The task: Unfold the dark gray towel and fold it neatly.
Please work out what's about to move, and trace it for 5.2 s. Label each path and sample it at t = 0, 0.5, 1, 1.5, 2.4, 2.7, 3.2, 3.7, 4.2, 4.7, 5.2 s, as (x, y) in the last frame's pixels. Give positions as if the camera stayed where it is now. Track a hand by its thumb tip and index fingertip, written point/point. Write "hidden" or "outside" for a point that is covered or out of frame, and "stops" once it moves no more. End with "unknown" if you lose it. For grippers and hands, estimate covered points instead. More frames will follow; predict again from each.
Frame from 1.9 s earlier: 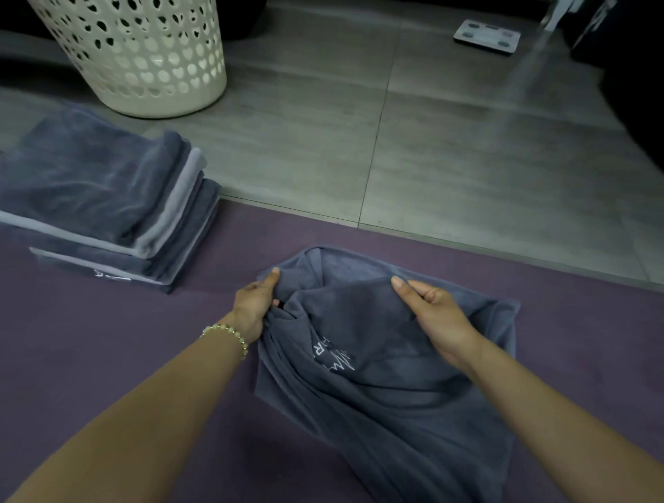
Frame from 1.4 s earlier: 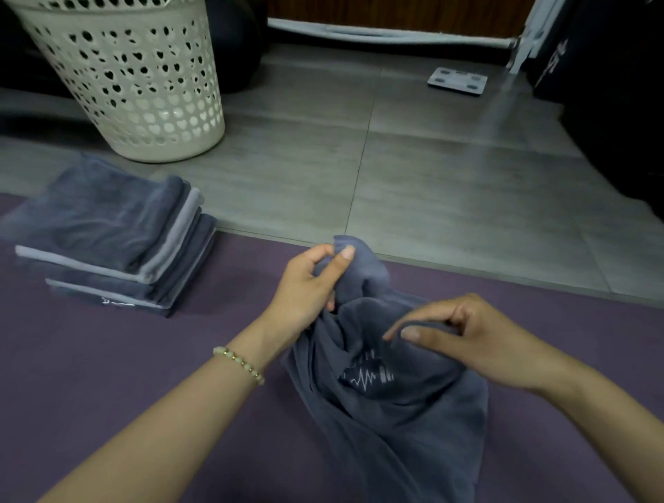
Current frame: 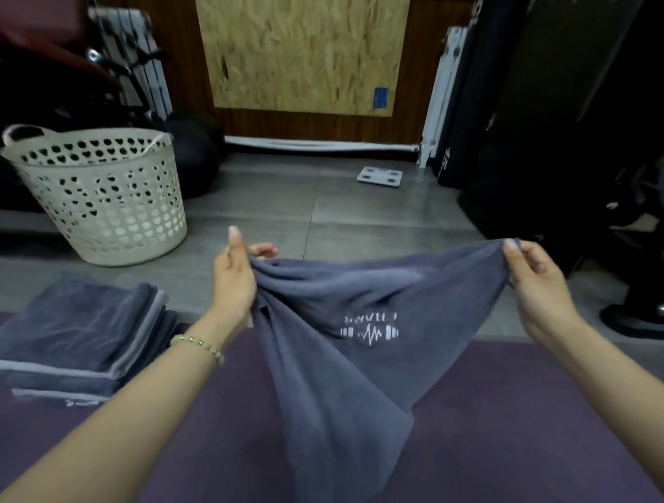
dark gray towel with logo: (358, 358) (413, 321) (398, 385) (380, 474) (368, 456) (368, 462) (367, 463) (368, 472) (370, 425) (368, 401) (365, 400)
left hand: (233, 229)/(275, 252) (261, 191)/(254, 225) (300, 362)/(285, 364) (295, 322)/(289, 334) (293, 387)/(282, 393) (292, 433)/(285, 435) outside outside (256, 409)/(272, 413) (286, 423)/(264, 428) (287, 403)/(279, 412)
right hand: (510, 240)/(503, 250) (493, 241)/(507, 262) (509, 309)/(483, 316) (467, 342)/(453, 354) (455, 409)/(466, 402) (456, 444)/(465, 437) outside outside (493, 429)/(486, 427) (455, 437)/(466, 450) (450, 412)/(455, 421)

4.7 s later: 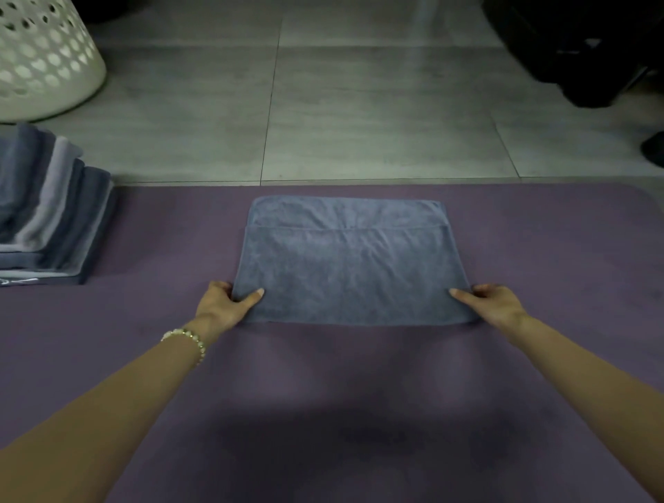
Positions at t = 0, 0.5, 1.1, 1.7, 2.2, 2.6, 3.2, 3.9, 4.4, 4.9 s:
dark gray towel with logo: (353, 261) (349, 261) (354, 320) (357, 320) (356, 298) (355, 296) (358, 301) (363, 304) (383, 296) (407, 304)
left hand: (261, 290)/(239, 296) (259, 270)/(252, 279) (248, 306)/(231, 306) (254, 261)/(256, 265) (266, 232)/(262, 234) (264, 287)/(258, 302) (242, 316)/(234, 335) (262, 312)/(248, 318) (366, 270)/(357, 229) (386, 303)/(382, 267)
right hand: (449, 289)/(459, 300) (446, 266)/(450, 275) (460, 324)/(476, 320) (472, 276)/(475, 284) (452, 240)/(460, 249) (452, 294)/(462, 310) (480, 327)/(488, 351) (387, 334)/(397, 297) (437, 281)/(414, 293) (428, 283)/(435, 296)

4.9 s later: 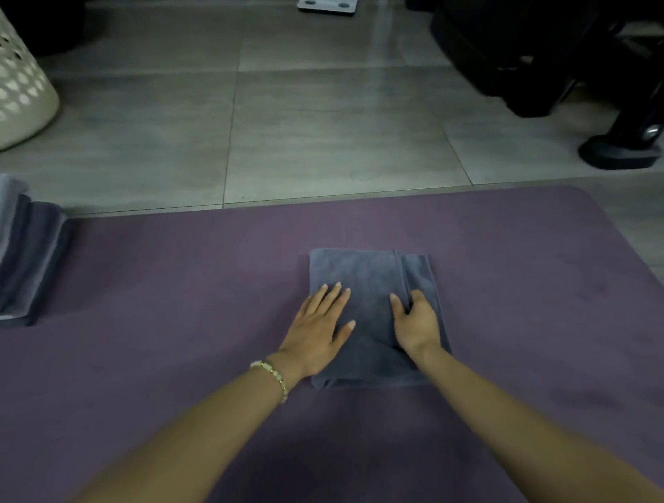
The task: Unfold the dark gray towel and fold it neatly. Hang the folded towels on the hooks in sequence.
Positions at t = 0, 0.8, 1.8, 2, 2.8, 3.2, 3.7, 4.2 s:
dark gray towel with logo: (373, 316) (387, 322) (360, 258) (331, 251) hidden hidden hidden hidden
left hand: (352, 318)/(346, 282) (358, 266)/(327, 244) (361, 235)/(341, 227) (327, 238)/(317, 235) unknown
right hand: (392, 294)/(400, 306) (437, 301)/(451, 307) (398, 274)/(380, 302) (386, 255)/(382, 265) unknown

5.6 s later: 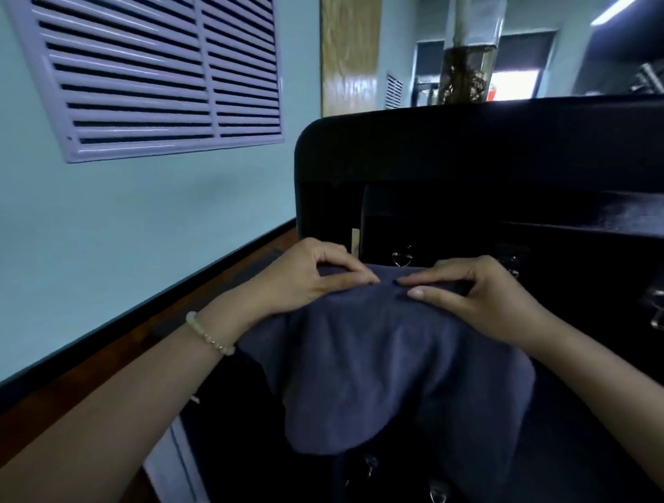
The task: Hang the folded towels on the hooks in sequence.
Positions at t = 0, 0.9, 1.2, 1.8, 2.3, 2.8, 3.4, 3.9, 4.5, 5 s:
dark gray towel with logo: (384, 358) (393, 376) (389, 382) (398, 412) outside stops
left hand: (372, 271)/(383, 273) (387, 301)/(386, 278) (389, 305)/(385, 284) (316, 342)/(322, 337) outside unknown
right hand: (413, 290)/(396, 278) (404, 310)/(415, 287) (392, 308)/(404, 281) (395, 313)/(398, 277) outside unknown

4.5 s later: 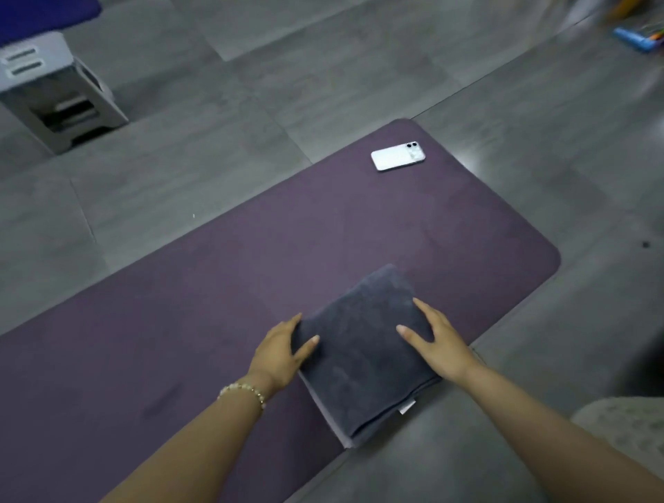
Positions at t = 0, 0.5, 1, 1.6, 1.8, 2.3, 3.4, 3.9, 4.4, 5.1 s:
dark gray towel with tag: (363, 347) (379, 360) (229, 495) hidden hidden hidden hidden hidden hidden hidden
left hand: (317, 336)/(298, 311) (350, 318)/(341, 324) (125, 305)/(98, 323) unknown
right hand: (398, 326)/(413, 297) (370, 291)/(363, 262) (129, 393)/(193, 382) unknown

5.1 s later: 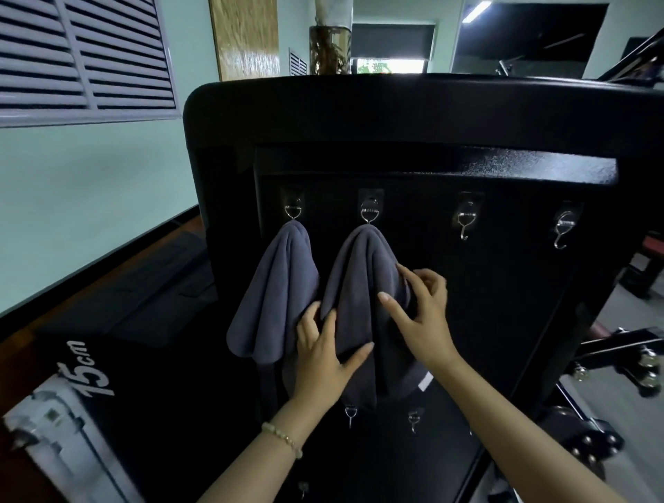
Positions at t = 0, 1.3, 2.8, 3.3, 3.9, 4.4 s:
dark gray towel with tag: (368, 316) (400, 335) hidden hidden hidden hidden
left hand: (373, 344)/(339, 308) outside unknown
right hand: (383, 297)/(394, 265) (310, 445)/(292, 381) unknown

